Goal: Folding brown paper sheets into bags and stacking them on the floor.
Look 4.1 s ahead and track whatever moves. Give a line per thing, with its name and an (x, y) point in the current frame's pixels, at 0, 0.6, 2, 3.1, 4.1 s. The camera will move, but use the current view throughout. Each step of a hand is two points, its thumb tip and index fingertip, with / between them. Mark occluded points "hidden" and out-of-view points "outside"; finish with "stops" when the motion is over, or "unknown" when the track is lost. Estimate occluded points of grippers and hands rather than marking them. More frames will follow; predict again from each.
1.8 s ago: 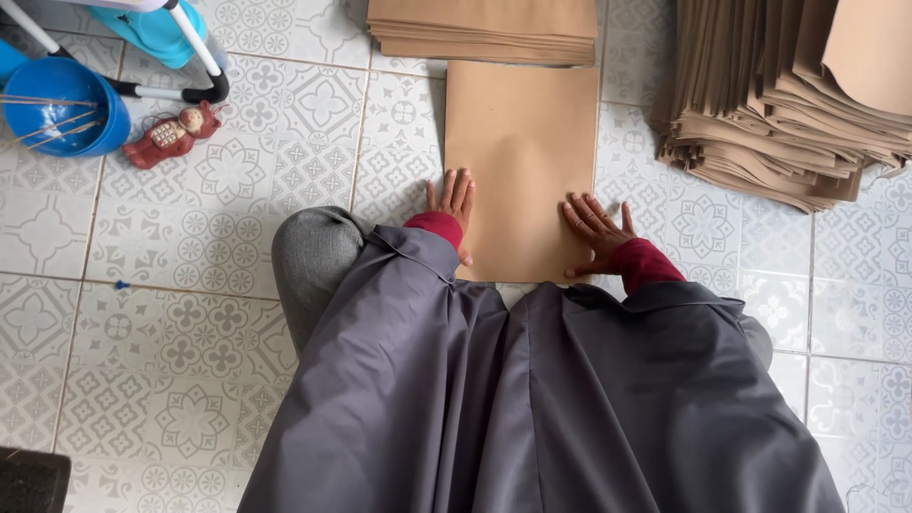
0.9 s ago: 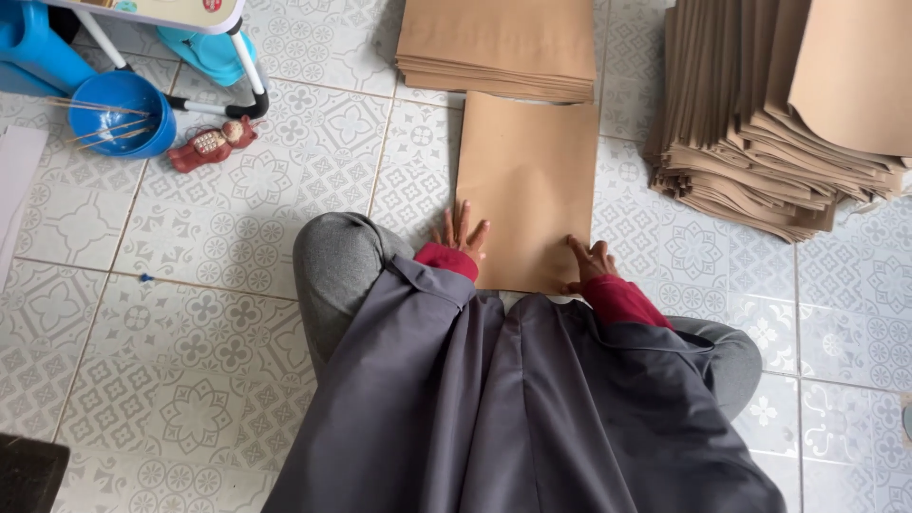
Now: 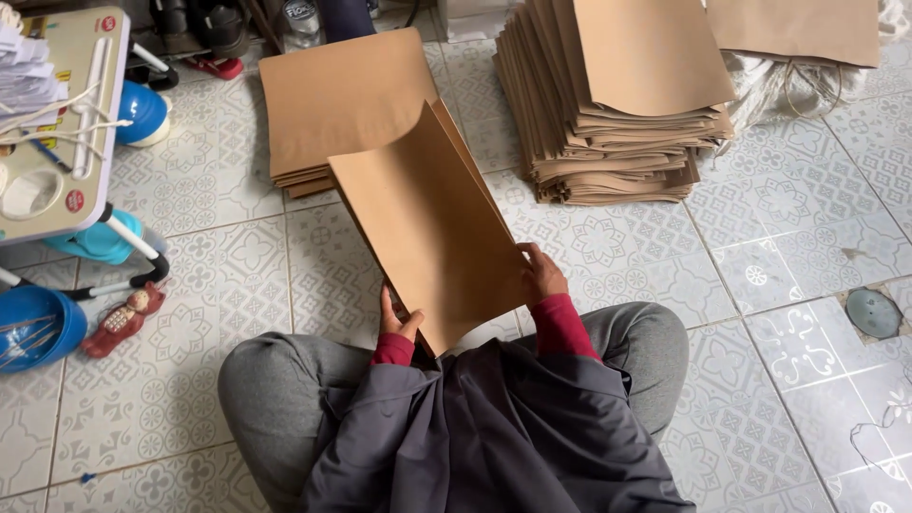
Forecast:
folded brown paper bag: (432, 228) (596, 67) (674, 44) stops
folded brown paper bag: (346, 97) (346, 97) (346, 97) (361, 100) (367, 101)
left hand: (422, 307)/(387, 279) (520, 190)/(487, 150) (549, 126)/(553, 67) (314, 174)/(286, 166) (315, 187)/(298, 169)
right hand: (525, 272)/(518, 247) (692, 141)/(707, 117) (700, 70)/(728, 37) (450, 129)/(472, 115) (461, 102)/(462, 93)

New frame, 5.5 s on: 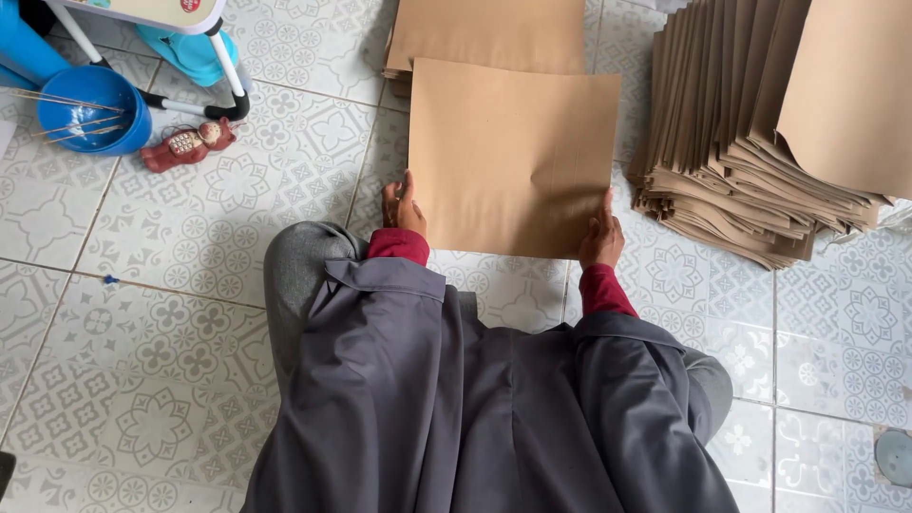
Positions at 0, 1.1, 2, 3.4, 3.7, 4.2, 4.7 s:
folded brown paper bag: (512, 160) (496, 148) (521, 152) (522, 171) (529, 127) (533, 136) (527, 164)
left hand: (413, 205)/(411, 172) (393, 184)/(393, 186) (410, 174)/(407, 178) (429, 185)/(414, 175) (426, 180)/(414, 175) (440, 188)/(427, 189) (430, 191)/(422, 184)
right hand: (593, 221)/(606, 191) (592, 216)/(612, 188) (627, 201)/(624, 203) (633, 204)/(642, 216) (634, 200)/(640, 206) (618, 207)/(625, 223) (608, 211)/(618, 209)

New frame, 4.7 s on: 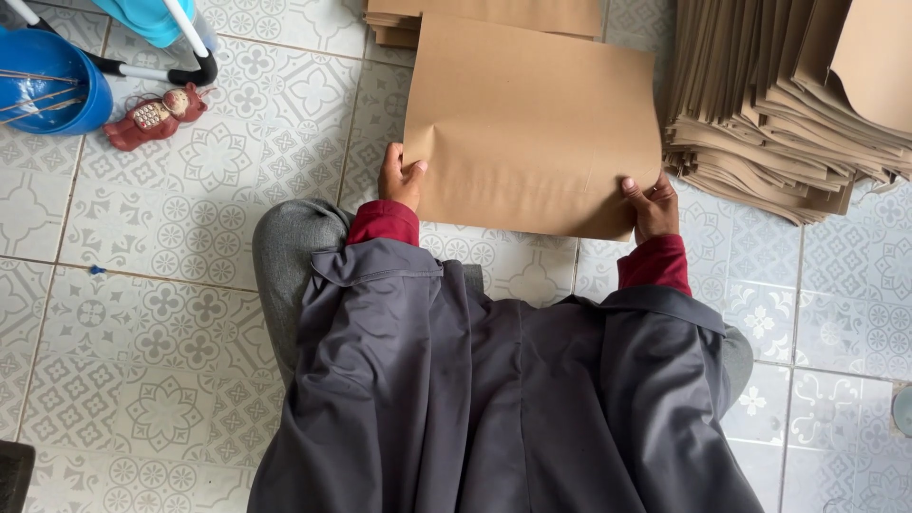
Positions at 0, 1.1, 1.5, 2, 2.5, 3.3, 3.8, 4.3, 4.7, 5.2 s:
folded brown paper bag: (533, 128) (535, 90) (542, 100) (537, 111) (533, 126) (530, 126) (523, 123) (524, 145) (512, 182) (506, 175)
left hand: (424, 161)/(415, 153) (428, 152)/(418, 154) (432, 166)/(419, 174) (476, 183)/(470, 148) (482, 197)/(470, 162) (423, 193)/(428, 155) (418, 195)/(421, 155) (468, 215)/(467, 168) (513, 249)/(509, 198) (509, 250)/(503, 206)
right hand: (627, 176)/(638, 173) (634, 173)/(644, 161) (614, 179)/(628, 189) (605, 196)/(644, 171) (514, 198)/(535, 164) (610, 208)/(623, 184) (552, 207)/(542, 174) (525, 236)/(514, 210) (518, 240)/(521, 220) (489, 154)/(495, 124)

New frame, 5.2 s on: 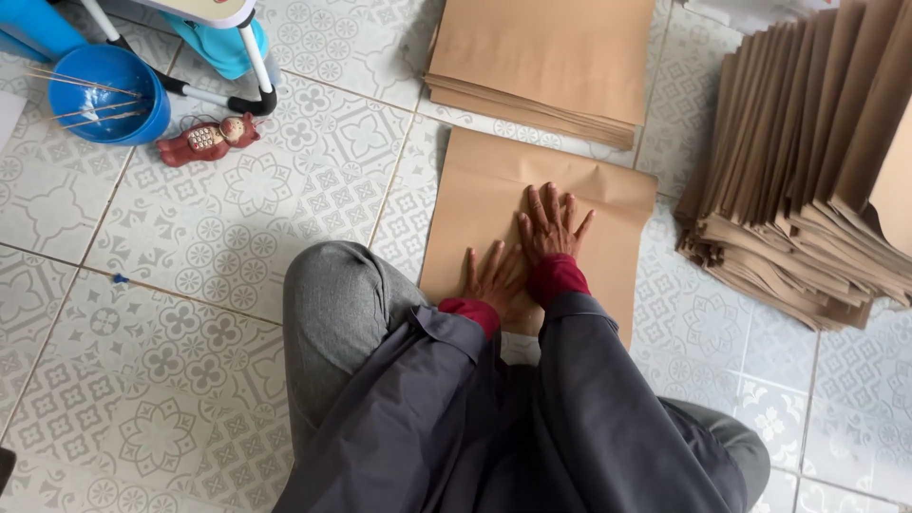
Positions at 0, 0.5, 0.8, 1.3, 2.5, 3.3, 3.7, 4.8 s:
folded brown paper bag: (536, 239) (535, 233) (536, 231) (523, 232) (542, 246) (558, 235) (670, 223) (617, 249)
left hand: (529, 312)/(528, 268) (520, 311)/(531, 269) (519, 310)/(531, 266) (523, 315)/(532, 266) (519, 297)/(522, 273) (521, 293)/(518, 251) (519, 269)/(516, 247) (513, 248)/(509, 239)
right hand: (523, 217)/(531, 189) (528, 167)/(545, 142) (549, 169)/(563, 144) (594, 174)/(630, 158) (464, 168)/(468, 130) (655, 188)/(652, 178) (842, 288)/(861, 287) (695, 288)/(711, 275)

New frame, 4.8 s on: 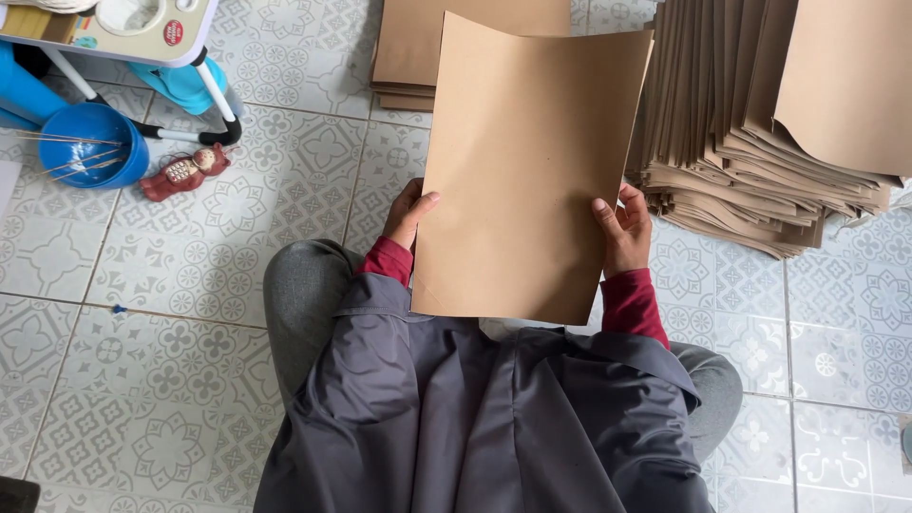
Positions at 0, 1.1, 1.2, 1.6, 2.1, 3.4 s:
folded brown paper bag: (524, 178) (517, 177) (516, 181) (517, 205) (517, 204) (522, 220)
left hand: (436, 194)/(435, 190) (435, 197)/(427, 188) (435, 199)/(421, 179) (448, 213)/(451, 172) (462, 213)/(461, 185) (485, 182)/(479, 150)
right hand: (596, 198)/(611, 186) (584, 195)/(627, 170) (581, 197)/(622, 174) (574, 212)/(590, 199) (568, 215)/(566, 200) (562, 227)/(564, 178)

